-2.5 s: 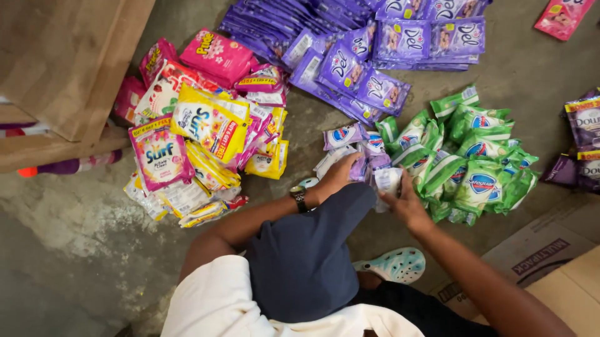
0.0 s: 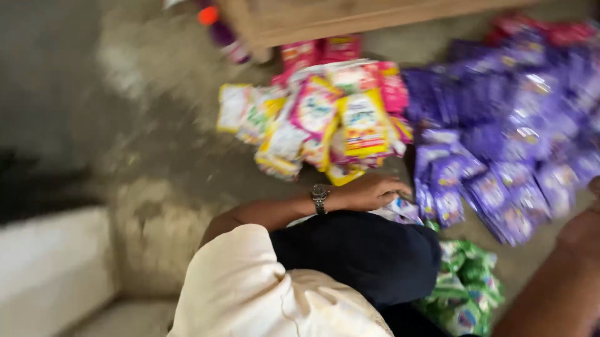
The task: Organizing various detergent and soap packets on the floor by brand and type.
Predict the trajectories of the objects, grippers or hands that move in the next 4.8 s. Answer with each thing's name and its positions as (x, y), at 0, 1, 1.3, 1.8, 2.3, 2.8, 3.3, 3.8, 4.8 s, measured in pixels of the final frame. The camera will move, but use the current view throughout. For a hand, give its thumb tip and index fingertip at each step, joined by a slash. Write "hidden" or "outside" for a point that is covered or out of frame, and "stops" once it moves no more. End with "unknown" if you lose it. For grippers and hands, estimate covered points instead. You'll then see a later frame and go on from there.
yellow Surf sachet bundle: (364, 124) (364, 124) (333, 120) (371, 135) (419, 162) (452, 105) (397, 178) (319, 183) (330, 190)
pink Surf sachet bundle: (316, 108) (316, 108) (316, 108) (316, 108) (316, 108) (307, 92) (320, 79) (326, 82) (331, 95)
pink Surf sachet bundle: hidden hidden hidden hidden (349, 128) (349, 128) (349, 128) (349, 128) (361, 118)
left hand: (395, 200)/(406, 196) (284, 109)/(283, 92) (311, 144)/(312, 121) (342, 146)/(329, 115) (410, 171)/(409, 122) (313, 112)/(305, 93) (325, 103)/(297, 60) (329, 106)/(304, 62) (328, 108)/(323, 64)

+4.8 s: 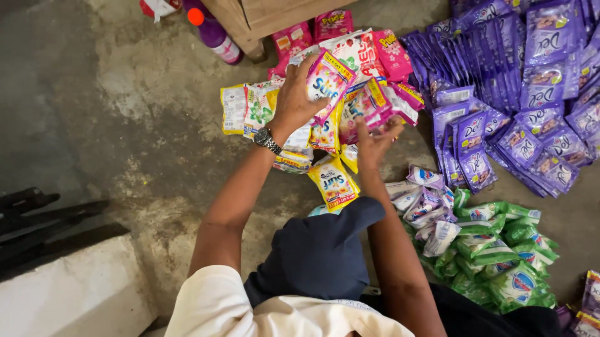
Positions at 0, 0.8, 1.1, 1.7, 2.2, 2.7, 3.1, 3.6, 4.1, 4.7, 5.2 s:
pink Surf sachet bundle: (327, 82) (423, 176) (437, 204) (426, 176) (386, 175) (404, 160) (413, 157) (417, 166) (422, 177) hidden hidden
pink Surf sachet bundle: (367, 110) (398, 159) (422, 181) (409, 176) (373, 173) (376, 154) stops
pink Surf sachet bundle: (405, 99) (405, 99) (405, 99) (410, 114) (377, 126) (390, 121) (411, 132) (402, 152) (386, 159) stops
pink Surf sachet bundle: hidden (431, 164) (431, 164) (431, 164) (431, 164) (431, 164) (431, 164) (431, 164) (312, 193) (399, 187) (408, 175)
left hand: (327, 101)/(314, 51) (414, 195)/(427, 163) (418, 162)/(430, 133) (406, 127)/(412, 122) (368, 143)/(377, 134) (376, 142)/(387, 113) (410, 168)/(405, 138) (393, 201)/(409, 177) (317, 177)/(319, 146) (406, 171)/(400, 130) (422, 177)/(426, 149)
right hand: (362, 117)/(392, 116) (437, 181)/(419, 162) (447, 203)/(441, 188) (431, 172)/(435, 162) (389, 173)/(390, 160) (406, 152)/(413, 160) (422, 160)/(427, 155) (417, 157)/(419, 148) (329, 167)/(348, 157) (424, 154)/(436, 140) (438, 151)/(454, 138)

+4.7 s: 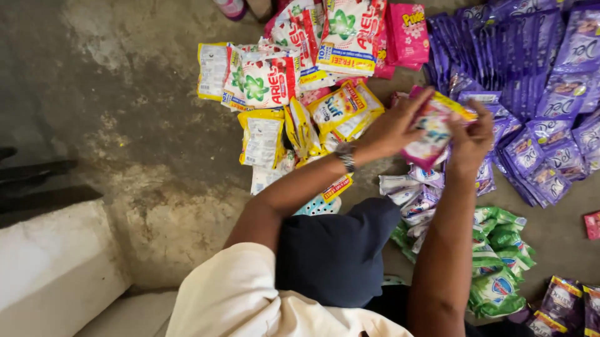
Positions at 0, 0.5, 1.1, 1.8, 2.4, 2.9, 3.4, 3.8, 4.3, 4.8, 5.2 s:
yellow Surf sachet bundle: (333, 183) (333, 183) (333, 183) (316, 168) (378, 176) (337, 144) (331, 142) (317, 142) stops
pink Surf sachet bundle: (435, 128) (431, 130) (391, 143) stops
yellow Surf sachet bundle: (300, 128) (300, 128) (300, 128) (294, 121) (298, 150) (310, 167) (291, 158) stops
yellow Surf sachet bundle: (262, 139) (262, 139) (262, 139) (262, 139) (262, 139) (262, 139) (272, 122) (278, 131) (381, 138) (383, 136) (383, 148)
white Ariel sachet bundle: (270, 176) (270, 176) (270, 176) (270, 176) (270, 176) (270, 176) (270, 176) (270, 176) (270, 176) (273, 152) (279, 153)
left hand: (424, 133)/(427, 87) (438, 143)/(449, 113) (269, 122)/(267, 111) (300, 116)/(292, 92) (294, 144)/(295, 119) (304, 158)/(309, 141) (286, 142)/(239, 107) (287, 150)/(249, 114) (337, 180)/(347, 154) (286, 167)/(242, 134) (282, 164)/(247, 127)
right hand: (447, 118)/(462, 104) (460, 118)/(478, 107) (363, 143)/(366, 136) (318, 173)/(339, 156) (392, 181)/(401, 171) (353, 150)/(360, 144) (351, 143)/(368, 135) (340, 149)/(348, 133) (360, 140)/(398, 109) (374, 140)/(388, 122) (306, 170)/(309, 158)

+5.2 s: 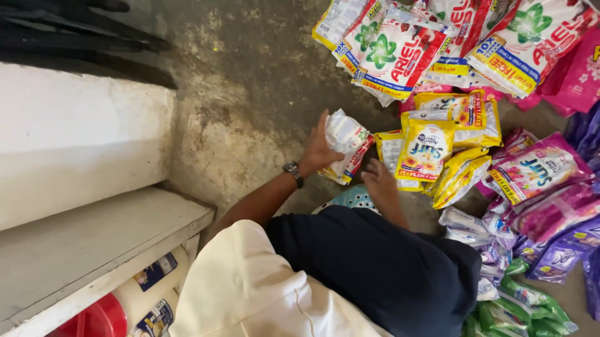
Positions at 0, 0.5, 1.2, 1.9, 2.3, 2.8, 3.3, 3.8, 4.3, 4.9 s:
white Ariel sachet bundle: (346, 145) (362, 136) (363, 158) stops
white Ariel sachet bundle: (397, 54) (397, 54) (402, 41) (402, 23) (337, 60) (303, 132) stops
white Ariel sachet bundle: (531, 41) (531, 41) (531, 41) (504, 11) (519, 26) (337, 147) (314, 162) (333, 154) (333, 154) hidden
white Ariel sachet bundle: (362, 36) (362, 36) (362, 36) (362, 36) (362, 36) (362, 36) (362, 36) (355, 54) (346, 38) (335, 140)
left hand: (343, 157)/(324, 109) (351, 156)/(338, 117) (395, 56)/(355, 14) (391, 72)/(376, 30) (344, 74)/(338, 47) (308, 104)/(309, 90) (320, 110)/(311, 95) (365, 92)/(354, 35) (335, 41)/(335, 17) (338, 172)/(329, 120)
right hand: (363, 172)/(369, 160) (350, 170)/(375, 141) (381, 167)/(378, 160) (490, 48)/(516, 54) (516, 49)/(558, 36) (362, 148)/(376, 139) (333, 163)/(354, 162) (340, 169)/(342, 162) (351, 167)/(353, 162) (368, 156)/(368, 149)

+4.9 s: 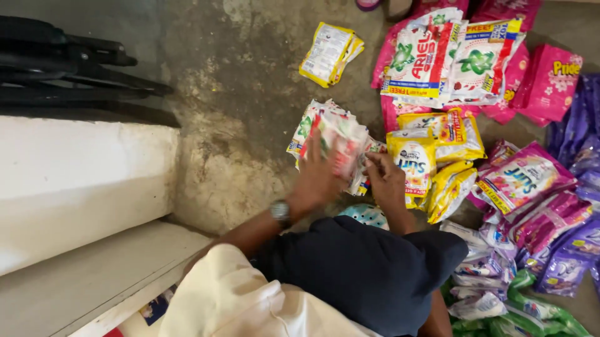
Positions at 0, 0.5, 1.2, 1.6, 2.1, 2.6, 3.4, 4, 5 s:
white Ariel sachet bundle: (336, 145) (319, 128) stops
yellow Surf sachet bundle: (329, 54) (329, 54) (313, 47) (366, 55) (447, 152) (421, 161) stops
white Ariel sachet bundle: (418, 58) (418, 58) (418, 58) (418, 58) hidden hidden (391, 39) (334, 12) (327, 28)
white Ariel sachet bundle: (481, 62) (481, 62) (481, 62) (481, 62) (481, 62) (481, 62) (481, 62) (481, 62) (432, 19)
left hand: (341, 177)/(331, 130) (326, 97)/(318, 83) (319, 61)/(297, 29) (347, 61)/(363, 58) (407, 157)/(425, 129) (414, 153)/(415, 124) (391, 53)/(392, 57) (340, 36)/(346, 3) (397, 62)/(393, 8)
right hand: (368, 162)/(368, 156) (375, 162)/(373, 156) (460, 179)/(459, 175) (468, 182)/(475, 169) (449, 160)/(458, 144) (424, 166)/(450, 160) (397, 68)/(432, 71) (419, 78)/(422, 72) (427, 79)/(455, 63)

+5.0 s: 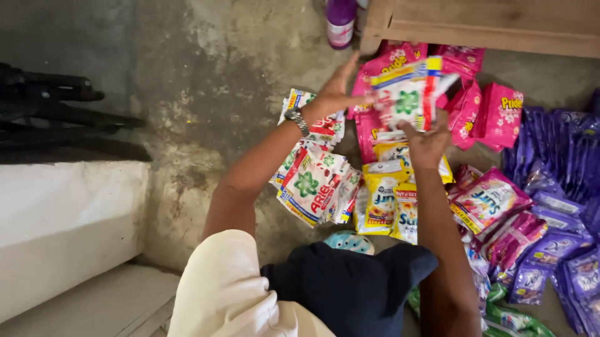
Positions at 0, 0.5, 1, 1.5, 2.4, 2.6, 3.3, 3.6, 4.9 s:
white Ariel sachet bundle: (410, 96) (301, 132) (281, 101) stops
pink Pride sachet bundle: (371, 134) (371, 134) (371, 134) (371, 125) (448, 99) (478, 91) (468, 77) stops
pink Pride sachet bundle: (389, 67) (389, 67) (389, 67) (389, 67) (389, 67) (389, 67) (378, 73) (394, 70) (410, 75)
pink Pride sachet bundle: (360, 101) (360, 101) (360, 101) (360, 101) (360, 101) (360, 101) (360, 101) (360, 101) (394, 37)
left hand: (367, 105)/(359, 57) (278, 120)/(279, 109) (332, 122)/(326, 114) (358, 122)/(343, 102) (440, 87)/(434, 60) (435, 65)/(428, 51) (374, 74)/(360, 56) (390, 70)/(394, 50) (388, 51)/(377, 30)
right hand: (396, 122)/(419, 108) (323, 142)/(329, 122) (349, 149)/(351, 136) (373, 149)/(381, 143) (454, 121)/(459, 104) (479, 110)/(494, 96) (441, 131)/(460, 118) (440, 128)/(455, 114) (423, 127)/(428, 114)

